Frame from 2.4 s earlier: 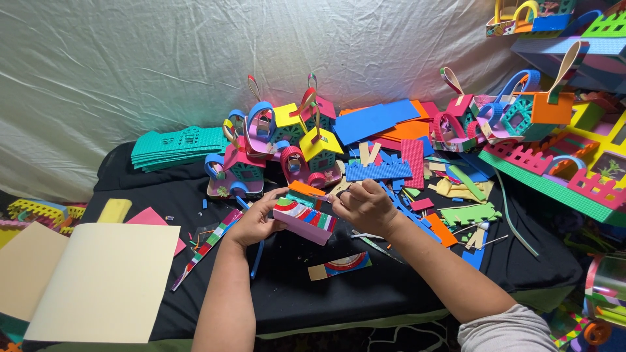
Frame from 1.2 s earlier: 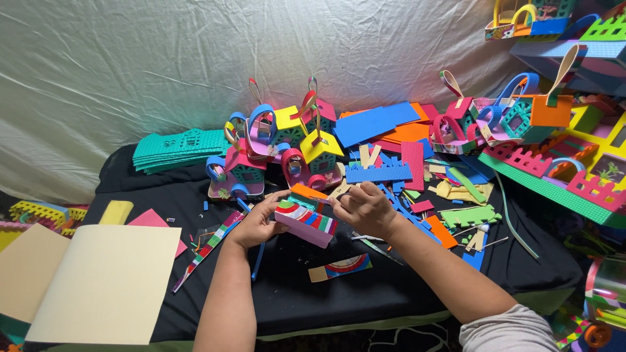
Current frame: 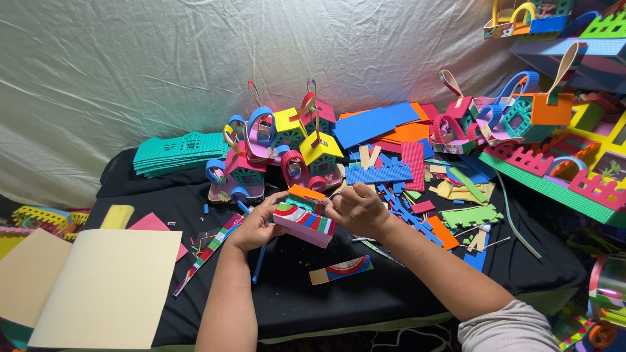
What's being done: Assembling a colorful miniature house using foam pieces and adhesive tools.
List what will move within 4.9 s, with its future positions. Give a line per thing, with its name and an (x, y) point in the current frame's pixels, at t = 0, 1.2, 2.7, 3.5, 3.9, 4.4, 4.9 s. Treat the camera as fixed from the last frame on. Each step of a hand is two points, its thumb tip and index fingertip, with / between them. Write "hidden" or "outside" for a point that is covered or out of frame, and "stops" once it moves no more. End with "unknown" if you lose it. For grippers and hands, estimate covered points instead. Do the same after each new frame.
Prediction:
right hand: (335, 201)/(330, 206) (330, 199)/(327, 206) (332, 198)/(329, 207) (328, 199)/(324, 202) (325, 198)/(324, 203) (323, 198)/(320, 202) (321, 197)/(316, 201)

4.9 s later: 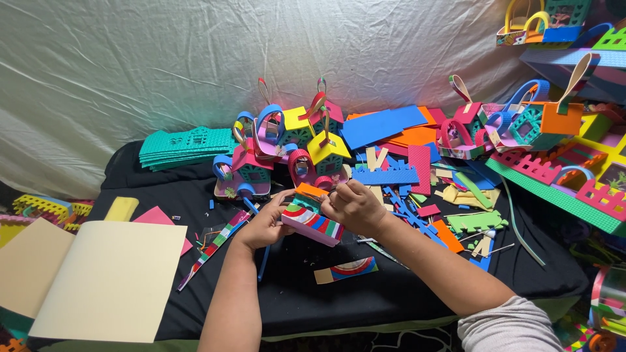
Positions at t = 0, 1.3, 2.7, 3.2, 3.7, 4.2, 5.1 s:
right hand: (329, 196)/(325, 200) (322, 199)/(323, 202) (317, 197)/(317, 199) stops

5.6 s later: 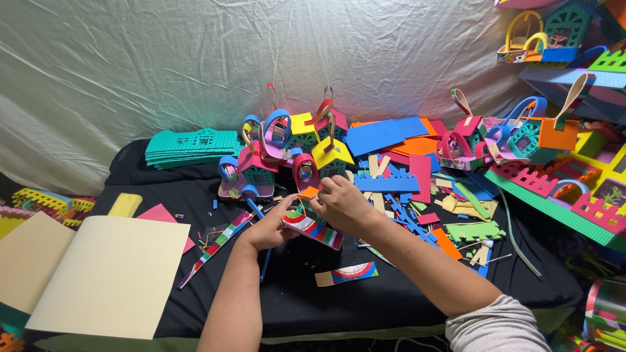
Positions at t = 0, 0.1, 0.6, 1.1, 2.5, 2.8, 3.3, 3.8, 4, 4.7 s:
foam house with orange roof and pink striped base: (311, 218) (311, 218) (310, 209) (323, 226) (325, 222) (327, 220) (329, 220) (328, 219) (327, 219) (320, 224)
scissors with blue-gray handles: hidden hidden (327, 208) (359, 202) (348, 213) (349, 212) (347, 211) (347, 210) (358, 207) (324, 283)
long blue foam strip: (267, 255) (267, 255) (267, 255) (267, 255) (267, 255) (267, 255) (267, 255) (267, 255) (279, 232) (296, 199)
left hand: (298, 241)/(307, 219) (299, 241)/(308, 220) (301, 229)/(306, 216) (312, 234)/(311, 230) (301, 213)/(300, 214) (290, 206)/(293, 200) (313, 229)/(318, 227) (252, 216)/(245, 225) (282, 224)/(269, 227) (297, 204)/(285, 198)
right hand: (320, 201)/(319, 201) (321, 202)/(318, 202) (328, 199)/(320, 188) (345, 214)/(345, 186) (327, 225)/(340, 196) (327, 220)/(343, 194) (325, 220)/(340, 194) (325, 220)/(340, 194) (337, 217)/(351, 187) (340, 292)/(331, 276)

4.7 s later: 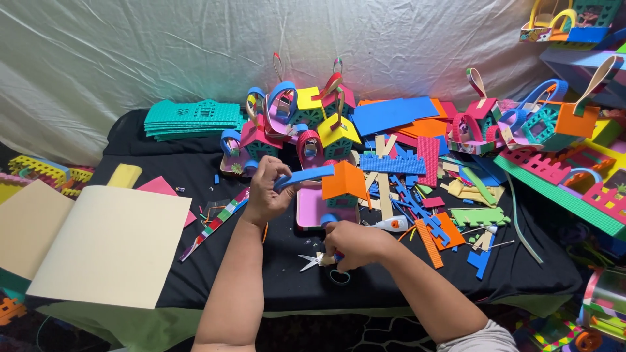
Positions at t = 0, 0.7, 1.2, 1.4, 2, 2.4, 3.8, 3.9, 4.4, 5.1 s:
left hand: (301, 181)/(289, 175) (290, 183)/(294, 162) (309, 190)/(311, 170) (309, 189)/(309, 165) (311, 190)/(310, 164) (312, 194)/(308, 162) (300, 209)/(304, 167) (297, 204)/(302, 167) (301, 202)/(308, 172) (300, 203)/(303, 167)
right hand: (341, 271)/(332, 255) (309, 184)/(313, 169) (316, 197)/(315, 175) (312, 193)/(313, 172) (307, 177)/(305, 163) (310, 186)/(306, 163) (308, 198)/(309, 173) (308, 189)/(305, 170) (311, 177)/(309, 166) (317, 182)/(317, 160)

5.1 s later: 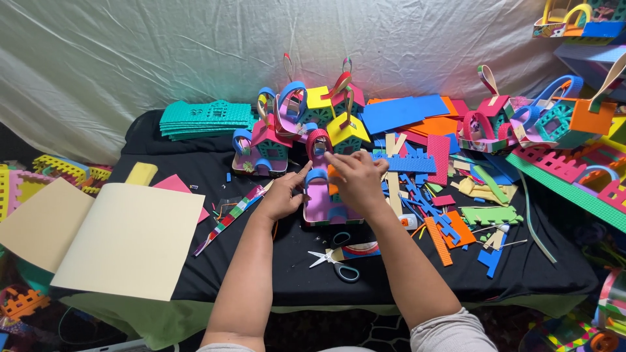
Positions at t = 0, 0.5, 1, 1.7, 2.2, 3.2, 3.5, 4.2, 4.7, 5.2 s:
long blue foam strip: (316, 175) (315, 176) (315, 177) (314, 177) (313, 176) (319, 177) (318, 178) (319, 177) (316, 180) (308, 189)
left hand: (309, 199)/(311, 163) (306, 200)/(309, 161) (310, 202)/(313, 171) (309, 201)/(310, 192) (310, 200)/(307, 193) (314, 189)/(319, 173) (313, 189)/(316, 169) (312, 185)/(318, 174) (302, 198)/(305, 169) (311, 223)/(310, 207)
right hand: (325, 178)/(325, 156) (344, 193)/(343, 154) (348, 199)/(344, 157) (337, 194)/(343, 152) (323, 180)/(310, 177) (326, 186)/(322, 169) (337, 178)/(335, 159) (343, 175)/(343, 158) (346, 194)/(353, 148) (348, 174)/(341, 151)

